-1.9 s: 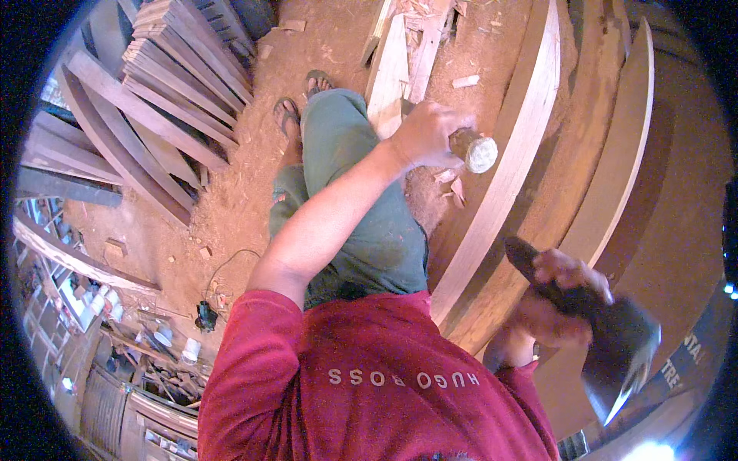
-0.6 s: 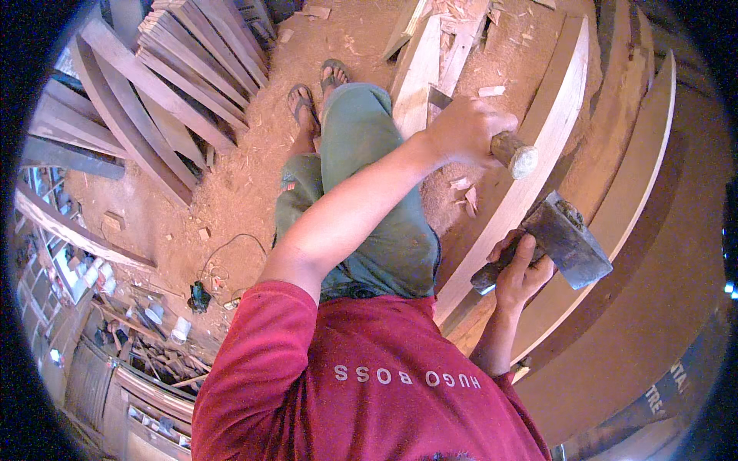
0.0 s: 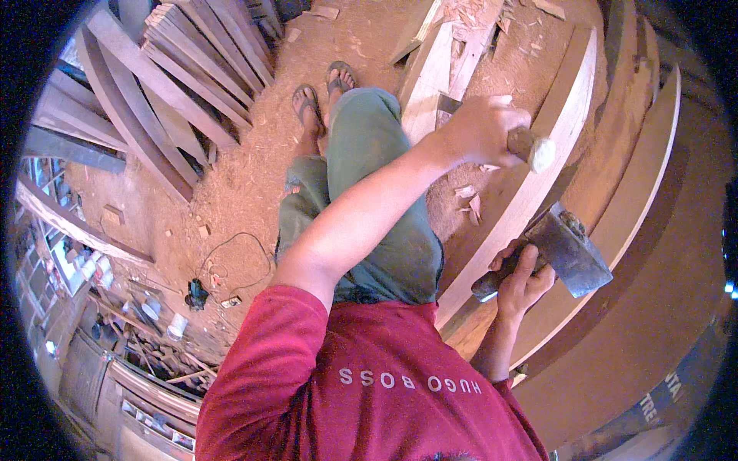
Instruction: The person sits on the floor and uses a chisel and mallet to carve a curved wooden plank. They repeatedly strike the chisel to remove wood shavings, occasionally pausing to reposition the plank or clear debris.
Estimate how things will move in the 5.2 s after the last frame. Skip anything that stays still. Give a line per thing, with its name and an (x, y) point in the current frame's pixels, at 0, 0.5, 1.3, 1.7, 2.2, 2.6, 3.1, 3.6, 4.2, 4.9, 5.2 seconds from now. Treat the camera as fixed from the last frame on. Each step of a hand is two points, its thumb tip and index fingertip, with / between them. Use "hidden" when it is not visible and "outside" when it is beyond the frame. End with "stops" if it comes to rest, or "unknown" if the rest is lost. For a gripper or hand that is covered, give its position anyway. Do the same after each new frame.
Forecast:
wooden-handled chisel: (514, 138) (521, 122) (525, 129) (525, 127) (519, 128) (513, 126) (505, 131) (498, 153) (505, 154) stops
steel-headed hatchet: (553, 251) (554, 244) (551, 237) (553, 234) (573, 239) (581, 202) (581, 212) (579, 235) (571, 241) (560, 238) (559, 237)
left hand: (519, 158)/(520, 129) (526, 145)/(525, 117) (530, 152)/(527, 119) (530, 153)/(529, 118) (522, 147)/(516, 119) (521, 144)/(518, 118) (512, 148)/(508, 124) (496, 172)/(500, 144) (507, 169)/(511, 144) (505, 167)/(503, 144) (508, 171)/(506, 148)
right hand: (532, 243)/(522, 243) (532, 238)/(522, 239) (534, 234)/(514, 236) (532, 232)/(519, 228) (553, 236)/(545, 235) (560, 206)/(553, 216) (562, 214)/(569, 207) (548, 228)/(542, 235) (545, 234)/(533, 238) (532, 235)/(527, 233) (530, 233)/(526, 231)

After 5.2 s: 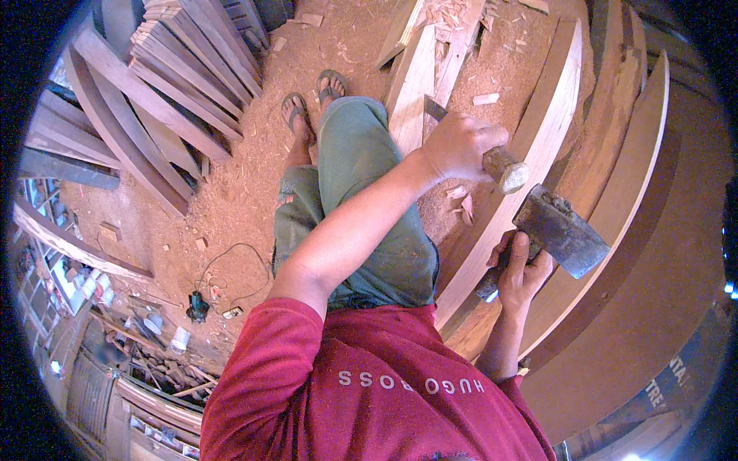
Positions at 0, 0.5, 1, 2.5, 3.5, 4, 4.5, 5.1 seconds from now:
wooden-handled chisel: (490, 158) (489, 147) (485, 138) (465, 152) (406, 79) (447, 150) (450, 152) (464, 153)
steel-headed hatchet: (551, 234) (566, 245) (562, 233) (585, 272) (543, 236) (522, 237) (520, 243) (518, 242)
left hand: (497, 171)/(493, 148) (483, 163)/(496, 136) (487, 157)/(490, 131) (482, 167)/(475, 159) (439, 68)/(434, 68) (468, 160)/(466, 155) (469, 161)/(462, 161) (478, 167)/(470, 163)
right hand: (521, 232)/(518, 229) (543, 240)/(533, 238) (520, 214)/(523, 205) (551, 291)/(561, 268) (519, 262)/(522, 241) (498, 263)/(499, 244) (496, 265)/(499, 250) (495, 265)/(495, 251)

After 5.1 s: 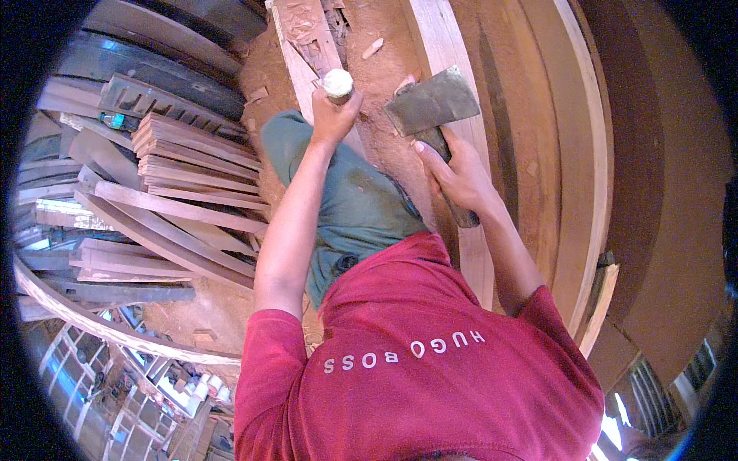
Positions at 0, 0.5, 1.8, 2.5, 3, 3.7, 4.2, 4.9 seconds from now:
wooden-handled chisel: (338, 91) (338, 101) (332, 86) (321, 73) (313, 63) (316, 73) (318, 80) (311, 71)
steel-headed hatchet: (431, 113) (405, 31) (421, 78) (361, 99) (418, 72) (357, 90) (364, 67) (412, 80)
left hand: (358, 91)/(352, 94) (360, 99)/(354, 98) (354, 84)/(347, 89) (360, 96)/(356, 91) (339, 61)/(330, 60) (353, 92)/(350, 80) (335, 72)/(329, 68) (333, 68)/(328, 74)
right hand: (420, 146)/(424, 138) (366, 94)/(386, 56) (410, 117)/(414, 99) (374, 125)/(387, 103) (404, 107)/(412, 90) (371, 121)/(383, 103) (377, 108)/(391, 85) (399, 114)/(411, 105)

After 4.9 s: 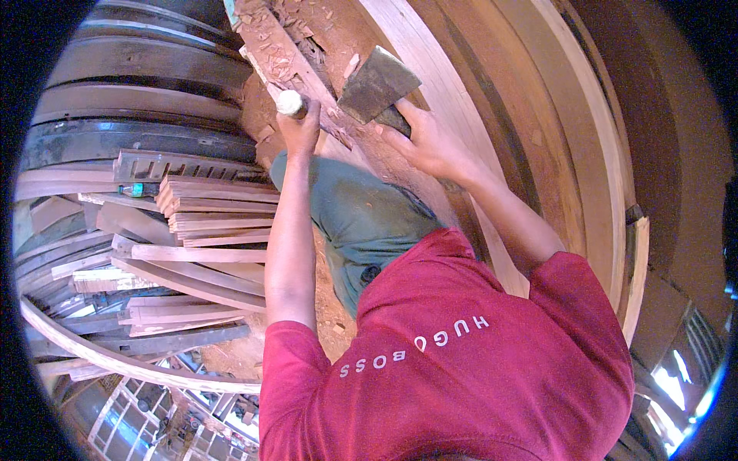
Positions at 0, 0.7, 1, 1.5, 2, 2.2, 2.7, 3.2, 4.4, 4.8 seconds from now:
wooden-handled chisel: (294, 108) (302, 117) (305, 120) (274, 97) (269, 102) (278, 100) (288, 103) (291, 104) (267, 98) (285, 101)
steel-headed hatchet: (381, 92) (328, 111) (355, 93) (391, 97) (408, 97) (405, 96) (399, 93) (311, 83) (388, 91) (385, 87)
left hand: (313, 99)/(310, 106) (329, 104)/(324, 98) (329, 122)/(325, 115) (288, 81)/(281, 78) (286, 89)/(280, 92) (297, 88)/(293, 92) (306, 92)/(303, 97) (313, 95)/(311, 95) (286, 86)/(280, 91) (304, 91)/(299, 95)
right hand: (378, 128)/(389, 115) (349, 132)/(364, 107) (322, 135)/(330, 100) (387, 133)/(401, 117) (400, 127)/(409, 114) (397, 127)/(404, 113) (390, 127)/(401, 116) (334, 109)/(343, 84) (383, 121)/(391, 112) (381, 118)/(391, 106)

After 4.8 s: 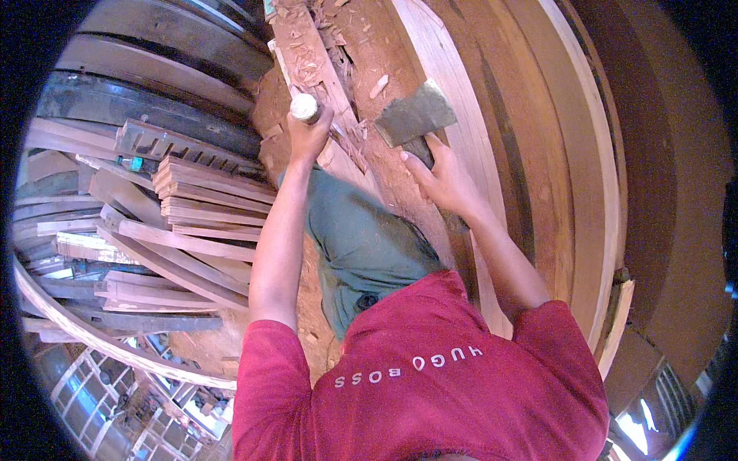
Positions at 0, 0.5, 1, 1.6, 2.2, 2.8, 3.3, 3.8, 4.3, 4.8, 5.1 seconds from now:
wooden-handled chisel: (308, 113) (314, 121) (310, 115) (289, 110) (301, 104) (299, 114) (299, 108) (250, 93) (266, 259) (361, 343) (375, 335)
steel-headed hatchet: (415, 123) (334, 100) (345, 101) (401, 109) (394, 97) (270, 24) (393, 107) (466, 186) (469, 173) (397, 162) (287, 173)
left hand: (329, 107)/(323, 110) (337, 110)/(334, 106) (328, 114)/(321, 104) (309, 100)/(304, 105) (320, 96)/(317, 101) (318, 101)/(314, 95) (314, 93)/(311, 97) (266, 77)/(263, 83) (273, 259)/(261, 254) (369, 343)/(364, 344) (381, 335)/(380, 335)
right hand: (406, 156)/(416, 144) (350, 131)/(368, 109) (370, 142)/(383, 122) (392, 150)/(407, 139) (382, 140)/(396, 123) (280, 86)/(313, 51) (391, 145)/(405, 129) (455, 208)/(460, 206) (454, 181)/(458, 187) (373, 184)/(382, 179) (290, 197)/(301, 192)

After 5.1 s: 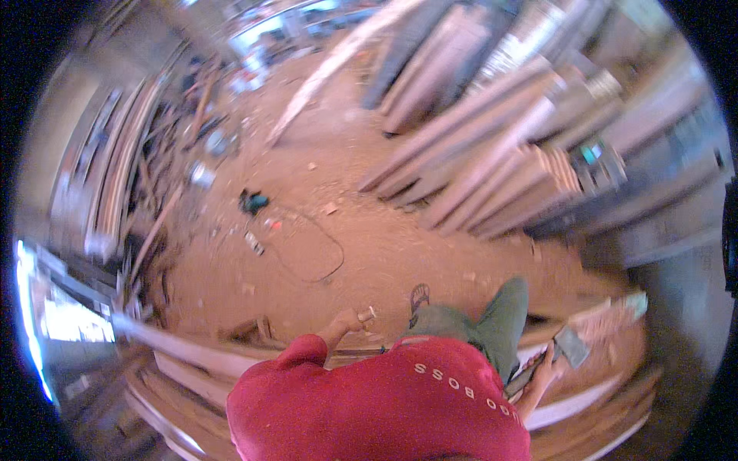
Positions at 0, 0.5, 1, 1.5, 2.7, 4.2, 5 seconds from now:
wooden-handled chisel: (361, 317) (341, 367) (311, 387) (312, 383) (324, 384) (391, 402) (326, 386)
steel-headed hatchet: (566, 350) (529, 236) (442, 217) (415, 235) (401, 239) (418, 246) (449, 234)
left hand: (363, 325)/(358, 320) (348, 351)/(339, 355) (307, 372)/(305, 385) (313, 371)/(310, 394) (337, 372)/(310, 393) (394, 393)/(386, 402) (319, 367)/(308, 377)
right hand: (552, 345)/(549, 349) (517, 246)/(521, 252) (443, 228)/(447, 232) (398, 245)/(402, 242) (412, 247)/(415, 243) (432, 251)/(436, 245) (460, 243)/(461, 235)

